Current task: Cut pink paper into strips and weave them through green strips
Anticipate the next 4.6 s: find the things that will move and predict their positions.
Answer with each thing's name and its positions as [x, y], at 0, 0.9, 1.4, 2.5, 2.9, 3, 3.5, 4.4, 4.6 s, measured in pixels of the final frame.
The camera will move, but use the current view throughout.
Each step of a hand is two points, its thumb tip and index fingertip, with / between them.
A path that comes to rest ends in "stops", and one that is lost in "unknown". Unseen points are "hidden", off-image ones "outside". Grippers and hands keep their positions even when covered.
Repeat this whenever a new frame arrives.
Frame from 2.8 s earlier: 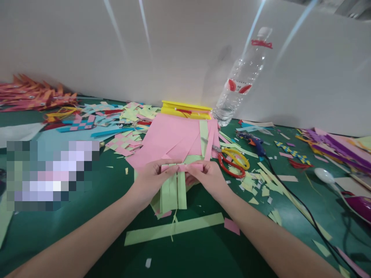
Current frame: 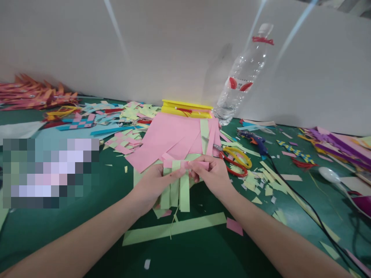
green paper strips woven with a pink strip: [176, 184] [175, 185] [175, 191] [175, 185] [175, 185] [175, 184] [178, 185] [177, 176] [178, 176]
left hand: [189, 167]/[185, 175] [189, 172]/[186, 178] [190, 181]/[174, 187] [182, 167]/[173, 179] [181, 165]/[179, 161] [181, 165]/[178, 158] [183, 164]/[180, 165] [177, 157]/[174, 158] [177, 158]/[175, 158]
right hand: [188, 163]/[190, 170] [190, 159]/[189, 160] [182, 172]/[182, 173] [186, 164]/[186, 161] [185, 166]/[186, 164] [185, 165]/[186, 164] [185, 165]/[186, 164] [178, 180]/[181, 174] [178, 179]/[193, 182]

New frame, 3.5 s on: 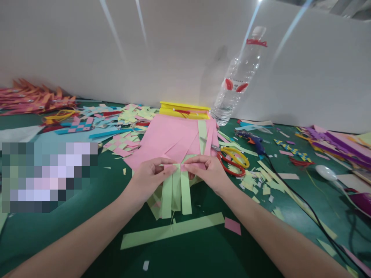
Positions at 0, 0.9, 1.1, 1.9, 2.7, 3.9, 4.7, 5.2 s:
green paper strips woven with a pink strip: [176, 186] [175, 177] [176, 177] [185, 169] [180, 172] [185, 171] stops
left hand: [180, 166]/[178, 166] [174, 158]/[172, 159] [175, 159]/[172, 159] [174, 162]/[173, 166] [174, 160]/[172, 164] [178, 172]/[177, 161] [175, 171]/[170, 159] [175, 169]/[171, 160]
right hand: [183, 166]/[184, 165] [175, 181]/[179, 175] [175, 180]/[190, 183] [183, 171]/[186, 166] [183, 171]/[182, 174] [185, 167]/[185, 170] [186, 164]/[188, 168] [185, 167]/[186, 168]

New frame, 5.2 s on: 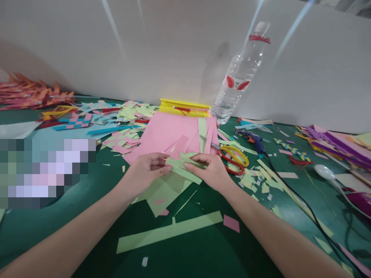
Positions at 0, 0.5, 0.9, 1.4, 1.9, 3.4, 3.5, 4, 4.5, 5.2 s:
green paper strips woven with a pink strip: [184, 167] [184, 167] [185, 166] [184, 167] [183, 170] [183, 174] [183, 175] [184, 171] [186, 172] [187, 172]
left hand: [174, 167]/[170, 158] [176, 168]/[173, 165] [174, 165]/[173, 166] [176, 167]/[174, 162] [176, 163]/[175, 165] [181, 165]/[175, 167] [182, 166]/[176, 167] [175, 157]/[175, 156] [182, 174]/[178, 173] [179, 169]/[178, 169]
right hand: [185, 165]/[185, 166] [185, 164]/[187, 169] [185, 164]/[186, 162] [185, 164]/[182, 165] [182, 168]/[179, 168] [177, 178]/[179, 177] [176, 178]/[178, 179] [181, 170]/[196, 178] [181, 170]/[199, 175] [186, 163]/[205, 171]

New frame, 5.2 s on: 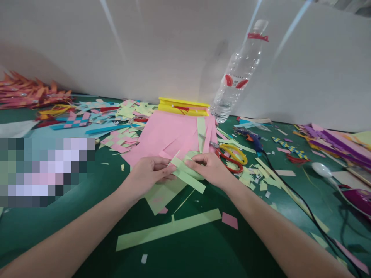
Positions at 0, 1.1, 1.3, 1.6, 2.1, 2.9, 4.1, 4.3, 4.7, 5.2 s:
green paper strips woven with a pink strip: [186, 171] [185, 170] [185, 170] [185, 171] [185, 170] [185, 172] [186, 177] [185, 179] [183, 171] [177, 164]
left hand: [178, 167]/[177, 168] [179, 167]/[175, 168] [178, 168]/[175, 169] [178, 168]/[175, 169] [180, 169]/[175, 169] [178, 166]/[176, 168] [180, 169]/[177, 172] [181, 168]/[180, 171] [176, 161]/[174, 165] [165, 151]/[166, 157]
right hand: [185, 161]/[203, 169] [185, 161]/[188, 168] [185, 160]/[185, 165] [186, 160]/[187, 167] [183, 167]/[198, 171] [184, 164]/[186, 167] [181, 172]/[179, 175] [181, 173]/[178, 177] [180, 172]/[181, 175] [182, 167]/[184, 165]

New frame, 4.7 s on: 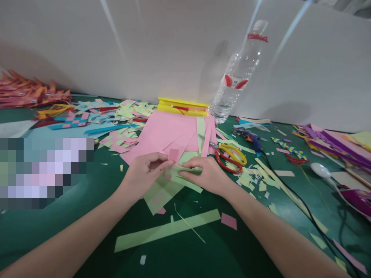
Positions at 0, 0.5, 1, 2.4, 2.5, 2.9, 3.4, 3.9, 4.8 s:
green paper strips woven with a pink strip: [182, 172] [176, 165] [174, 163] [170, 157] [168, 155] [162, 149] [163, 147] [154, 139] [175, 169]
loose pink paper strip: hidden hidden hidden [175, 168] [175, 168] [175, 168] [175, 164] [182, 152] [189, 145]
left hand: [175, 162]/[173, 166] [165, 151]/[166, 158] [163, 151]/[163, 154] [158, 146]/[157, 150] [155, 144]/[154, 149] [145, 139]/[146, 144] [144, 139]/[145, 143] [135, 136]/[133, 137] [165, 152]/[162, 157]
right hand: [180, 173]/[180, 176] [181, 168]/[183, 166] [183, 170]/[183, 158] [188, 163]/[188, 153] [188, 162]/[188, 153] [182, 168]/[186, 166] [184, 171]/[184, 171] [195, 155]/[195, 156] [200, 148]/[201, 138]

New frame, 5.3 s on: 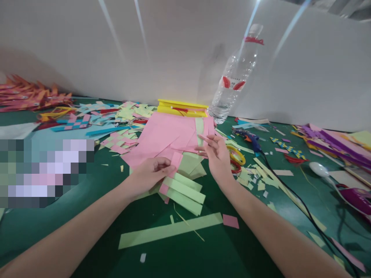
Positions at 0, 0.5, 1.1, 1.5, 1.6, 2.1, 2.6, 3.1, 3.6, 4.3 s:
green paper strips woven with a pink strip: [181, 190] [183, 191] [176, 184] [174, 185] [176, 186] stops
loose pink paper strip: [203, 143] [209, 140] [211, 139] [212, 137] [212, 136] [209, 138] [198, 150] [149, 156] [122, 150] [157, 191]
left hand: [180, 171]/[176, 175] [178, 170]/[181, 175] [176, 163]/[177, 170] [179, 164]/[181, 171] [182, 164]/[186, 169] [191, 156]/[190, 150] [177, 152]/[179, 147] [147, 147]/[152, 147] [130, 144]/[140, 145] [153, 176]/[170, 171]
right hand: [205, 143]/[207, 138] [205, 145]/[205, 140] [204, 145]/[207, 139] [206, 146]/[209, 138] [204, 147]/[208, 138] [196, 156]/[198, 135] [181, 174]/[175, 147] [183, 169]/[182, 142] [181, 171]/[173, 165] [180, 177]/[177, 163]

